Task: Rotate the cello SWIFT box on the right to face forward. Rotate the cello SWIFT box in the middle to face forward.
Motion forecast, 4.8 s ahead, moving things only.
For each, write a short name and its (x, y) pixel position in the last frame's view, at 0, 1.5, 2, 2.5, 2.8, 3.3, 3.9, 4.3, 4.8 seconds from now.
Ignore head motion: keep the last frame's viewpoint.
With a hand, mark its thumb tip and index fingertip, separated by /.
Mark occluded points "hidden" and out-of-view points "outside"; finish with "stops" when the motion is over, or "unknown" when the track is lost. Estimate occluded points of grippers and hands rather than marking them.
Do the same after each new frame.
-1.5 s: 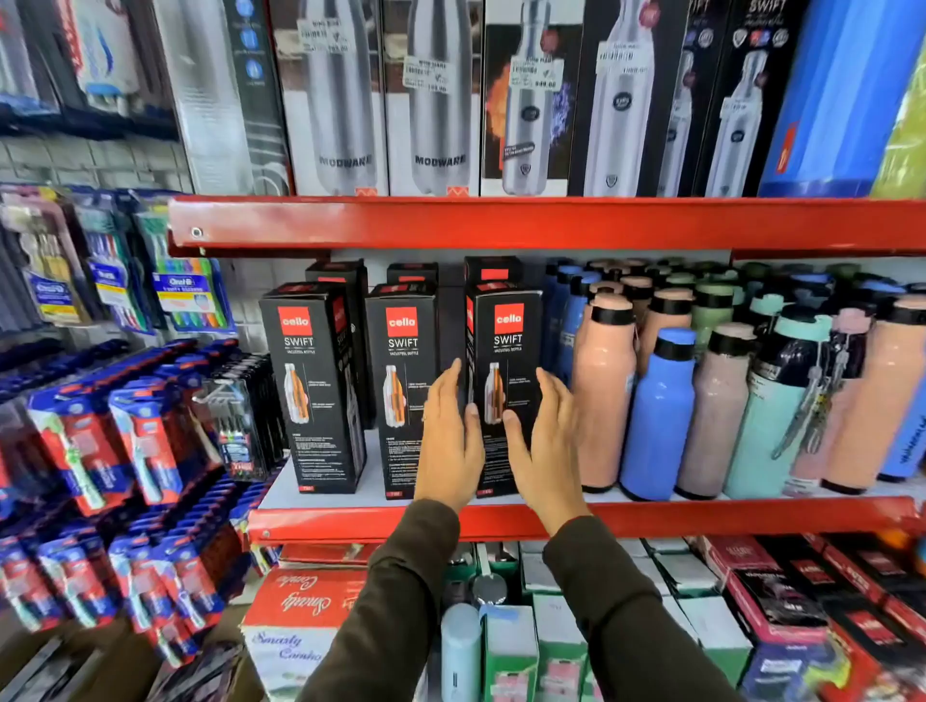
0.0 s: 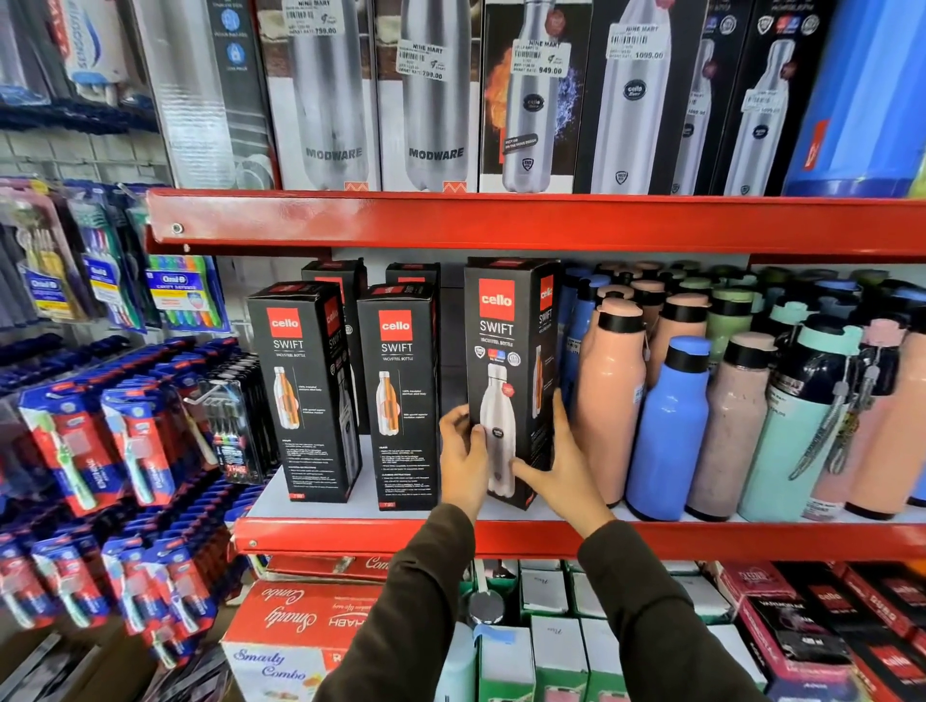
black cello SWIFT bottle box: (401, 397) (401, 397) (401, 397) (399, 383) (410, 371) (393, 385) (400, 389) stops
left hand: (477, 430)/(472, 410) (476, 450)/(463, 424) (378, 455)/(361, 422) (382, 439)/(374, 421) (391, 435)/(379, 417) (362, 440)/(362, 424) (376, 452)/(368, 438) (380, 455)/(374, 439) (371, 458)/(365, 447)
right hand: (510, 462)/(552, 389) (520, 469)/(533, 430) (440, 469)/(445, 432) (408, 487)/(427, 430) (376, 473)/(428, 423) (374, 480)/(441, 409) (426, 473)/(436, 425) (432, 474)/(442, 433) (430, 473)/(436, 452)

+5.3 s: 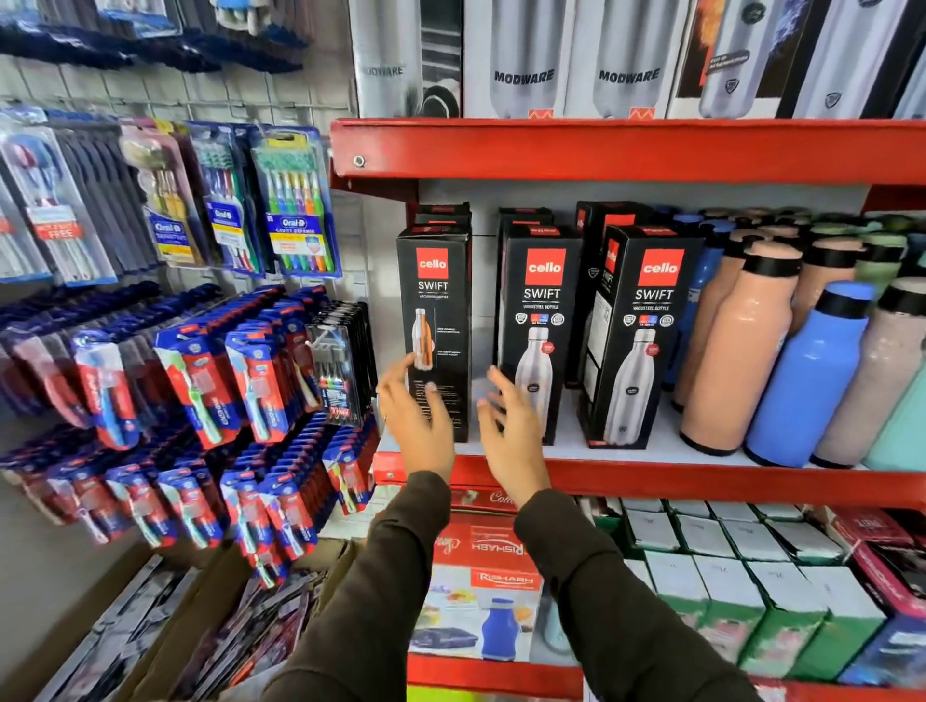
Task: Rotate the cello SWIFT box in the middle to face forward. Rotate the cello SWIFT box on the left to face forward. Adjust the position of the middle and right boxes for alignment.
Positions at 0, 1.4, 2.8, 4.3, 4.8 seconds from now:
black cello SWIFT bottle box: (435, 333) (413, 327) (433, 341) stops
left hand: (427, 386)/(411, 361) (393, 376)/(397, 367) (404, 402)/(403, 379) (510, 383)/(499, 362) (512, 402)/(498, 375)
right hand: (483, 403)/(489, 370) (420, 408)/(456, 344) (459, 407)/(465, 372) (556, 390)/(564, 367) (563, 407)/(566, 381)

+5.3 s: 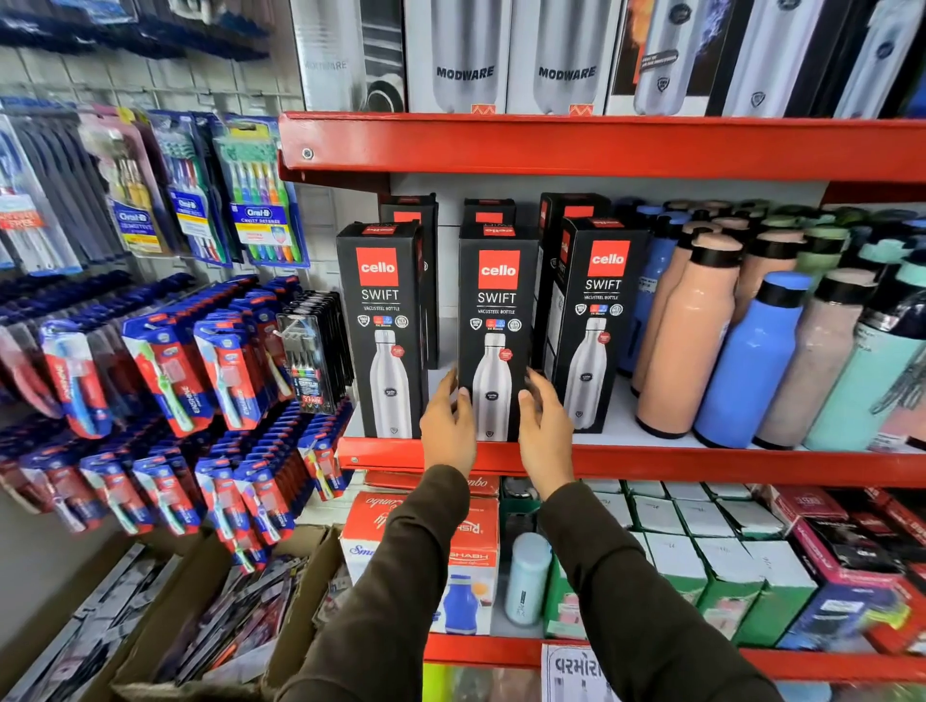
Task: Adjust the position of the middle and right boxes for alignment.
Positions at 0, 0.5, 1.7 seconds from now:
left hand: (463, 391)/(453, 368) (561, 389)/(564, 355) (569, 400)/(555, 373)
right hand: (525, 393)/(528, 370) (614, 385)/(626, 359) (612, 402)/(618, 376)

